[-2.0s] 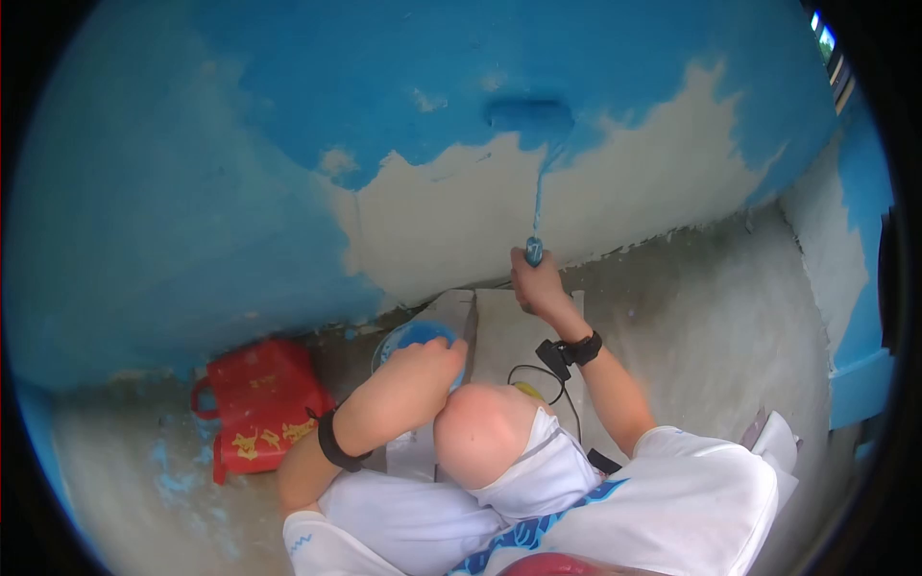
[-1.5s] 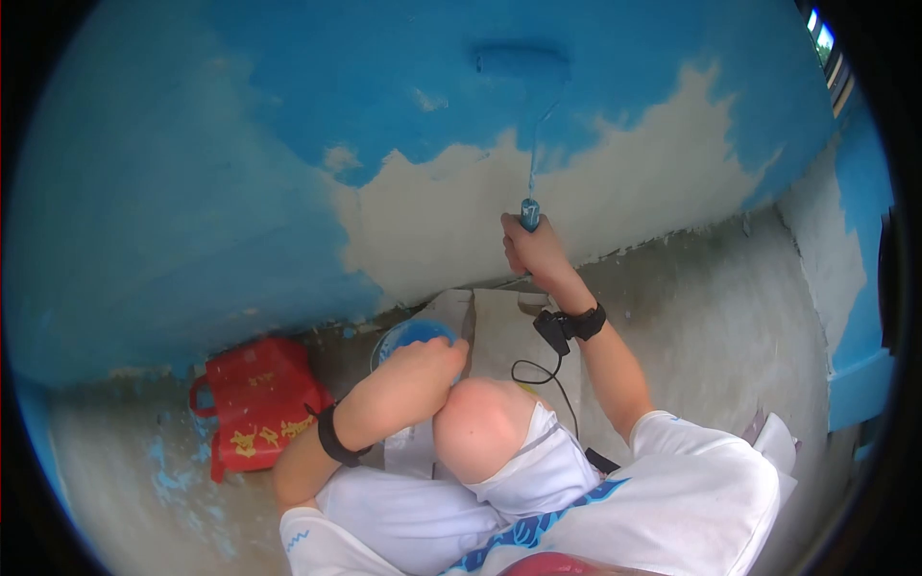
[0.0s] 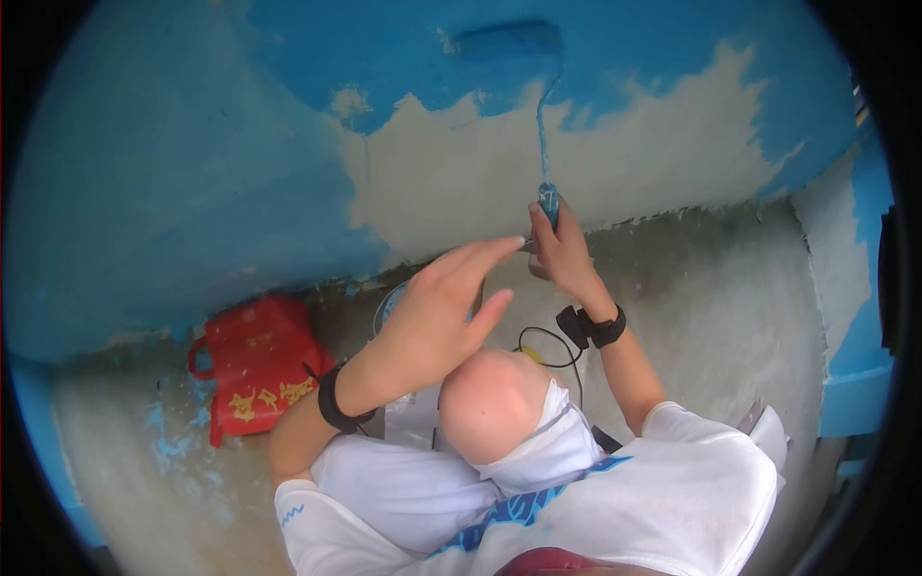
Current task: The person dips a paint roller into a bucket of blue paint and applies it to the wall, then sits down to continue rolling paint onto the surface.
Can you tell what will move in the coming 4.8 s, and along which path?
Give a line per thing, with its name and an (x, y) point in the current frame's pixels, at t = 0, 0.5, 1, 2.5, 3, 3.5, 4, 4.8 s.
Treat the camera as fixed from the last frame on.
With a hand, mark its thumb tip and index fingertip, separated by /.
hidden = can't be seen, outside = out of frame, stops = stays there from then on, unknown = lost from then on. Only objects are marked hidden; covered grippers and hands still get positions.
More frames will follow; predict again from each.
small blue paint roller: (542, 112) (533, 158) (557, 89) (559, 91) (546, 115) (537, 120) (521, 118) (510, 155)
left hand: (496, 293)/(522, 230) (456, 244)/(464, 275) (470, 266)/(478, 290) (444, 303)/(431, 299) (436, 297)/(430, 289) (442, 300)/(435, 292) (503, 316)/(483, 314) (514, 360)/(501, 362)
right hand: (535, 209)/(539, 216) (528, 242)/(533, 250) (551, 190)/(556, 205) (554, 191)/(559, 210) (536, 215)/(541, 235) (530, 218)/(536, 241) (516, 206)/(521, 217) (524, 240)/(532, 245)

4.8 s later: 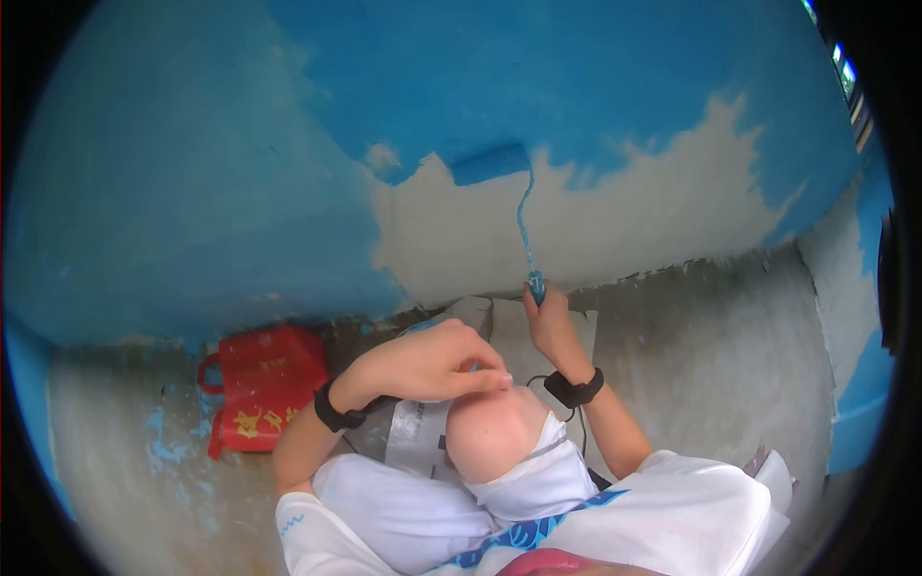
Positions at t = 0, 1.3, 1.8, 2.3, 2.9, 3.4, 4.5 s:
small blue paint roller: (521, 210) (460, 182) (390, 148) (475, 217) (580, 183) (488, 144) (588, 222)
left hand: (512, 381)/(502, 386) (501, 398)/(489, 386) (501, 392)/(494, 375) (495, 380)/(492, 361) (461, 396)/(463, 382) (482, 405)/(489, 390) (495, 399)/(499, 384)
right hand: (530, 287)/(538, 293) (493, 255)/(510, 257) (453, 233)/(474, 228) (530, 283)/(548, 285) (629, 259)/(639, 266) (546, 226)/(563, 224) (623, 291)/(635, 294)

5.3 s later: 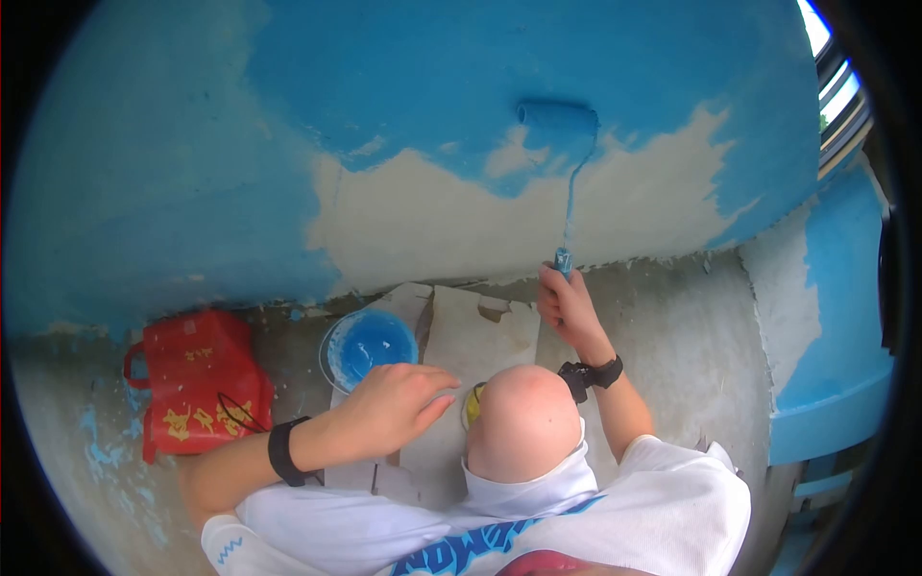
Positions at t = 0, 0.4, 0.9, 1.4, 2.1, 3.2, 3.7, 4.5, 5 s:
small blue paint roller: (573, 176) (553, 201) (538, 217) (515, 227) (504, 234) (509, 212) (501, 193) (486, 159) (474, 204)
left hand: (454, 404)/(458, 384) (449, 404)/(455, 384) (451, 413)/(457, 390) (453, 410)/(460, 387) (457, 415)/(463, 392) (454, 568)/(477, 545) unknown
right hand: (545, 269)/(556, 287) (512, 277)/(518, 295) (504, 286)/(507, 304) (487, 288)/(490, 310) (487, 297)/(491, 315) (495, 283)/(499, 300) unknown

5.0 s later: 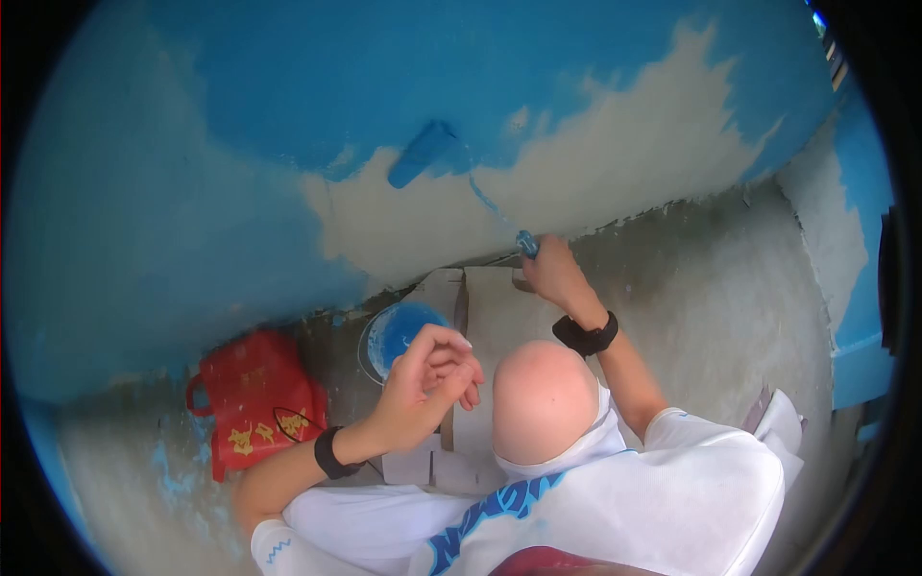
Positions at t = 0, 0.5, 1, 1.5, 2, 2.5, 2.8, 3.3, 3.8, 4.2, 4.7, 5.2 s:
small blue paint roller: (473, 181) (540, 204) (559, 181) (541, 169) (506, 250) (436, 338) (430, 339) (429, 342) (431, 343) (427, 344) (444, 351) (453, 350)
left hand: (468, 372)/(467, 350) (463, 362)/(468, 383) (456, 349)/(465, 380) (452, 353)/(461, 383) (352, 328)/(336, 329) (362, 332)/(348, 342) (365, 337)/(352, 344) (364, 349)/(353, 347) stops
right hand: (526, 257)/(534, 263) (591, 264)/(596, 263) (579, 249)/(587, 259) (574, 243)/(585, 253) (557, 300)/(576, 303) (485, 339)/(501, 329) (470, 336)/(486, 326) (467, 337)/(480, 326) (471, 340)/(485, 331) (468, 347)/(480, 341) (497, 359)/(505, 350) (509, 350)/(508, 341)

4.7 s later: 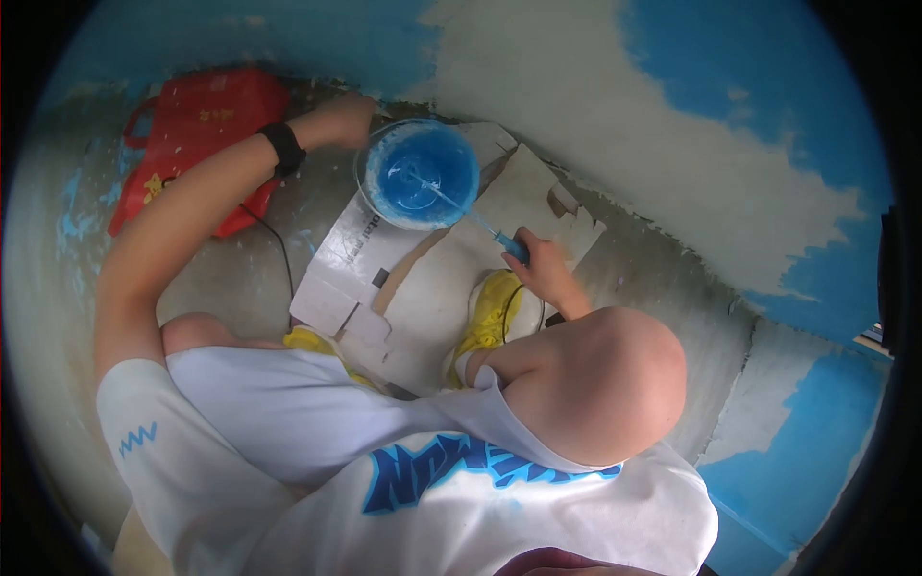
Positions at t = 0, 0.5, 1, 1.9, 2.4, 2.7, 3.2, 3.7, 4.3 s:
small blue paint roller: (458, 207) (458, 211) (490, 202) (474, 204) (474, 202) (472, 199) (475, 200) (484, 194) (466, 203)
left hand: (364, 140)/(356, 136) (361, 143)/(356, 140) (362, 139)/(355, 132) (360, 145)/(361, 128) (360, 149)/(361, 136) (358, 151)/(357, 139) (354, 150)/(354, 140) (352, 151)/(351, 142) (353, 157)/(350, 152)
right hand: (509, 255)/(520, 252) (513, 252)/(520, 243) (506, 259)/(517, 270) (496, 260)/(506, 271) stops

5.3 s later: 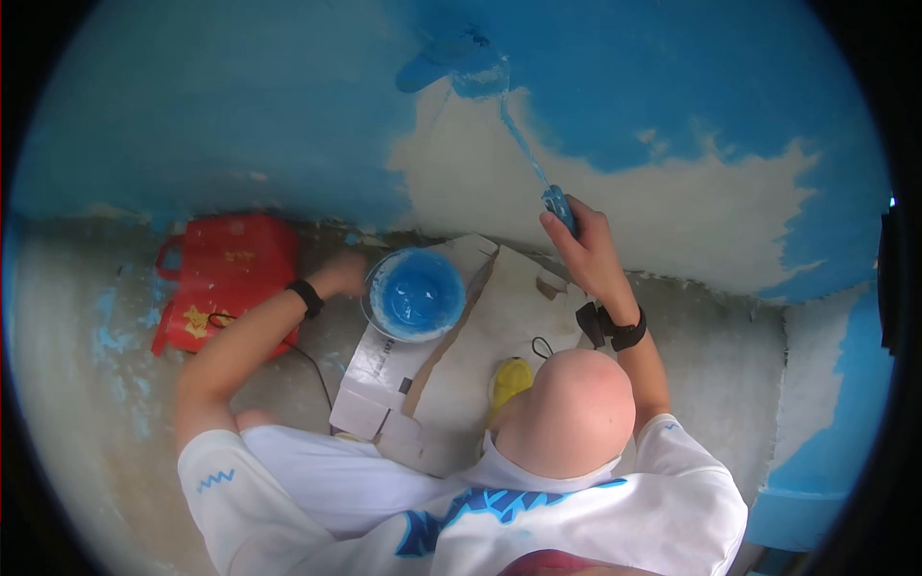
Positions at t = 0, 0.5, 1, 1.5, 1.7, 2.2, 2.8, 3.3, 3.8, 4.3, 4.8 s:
small blue paint roller: (504, 118) (717, 186) (721, 190) (638, 240) (629, 247) (727, 181) (634, 233) (669, 195) (627, 224) (632, 217) (640, 237)
left hand: (362, 290)/(355, 285) (384, 295)/(395, 264) (372, 296)/(361, 286) (374, 298)/(370, 283) (373, 295)/(370, 282) (365, 299)/(360, 291) stops
right hand: (548, 218)/(561, 231) (672, 259)/(662, 282) (680, 248)/(674, 279) (607, 287)/(604, 308) (599, 298)/(598, 317) (678, 237)/(674, 261) (600, 278)/(596, 294) (616, 241)/(610, 260) (590, 279)/(586, 295) (603, 273)/(602, 288) (619, 304)/(615, 322)

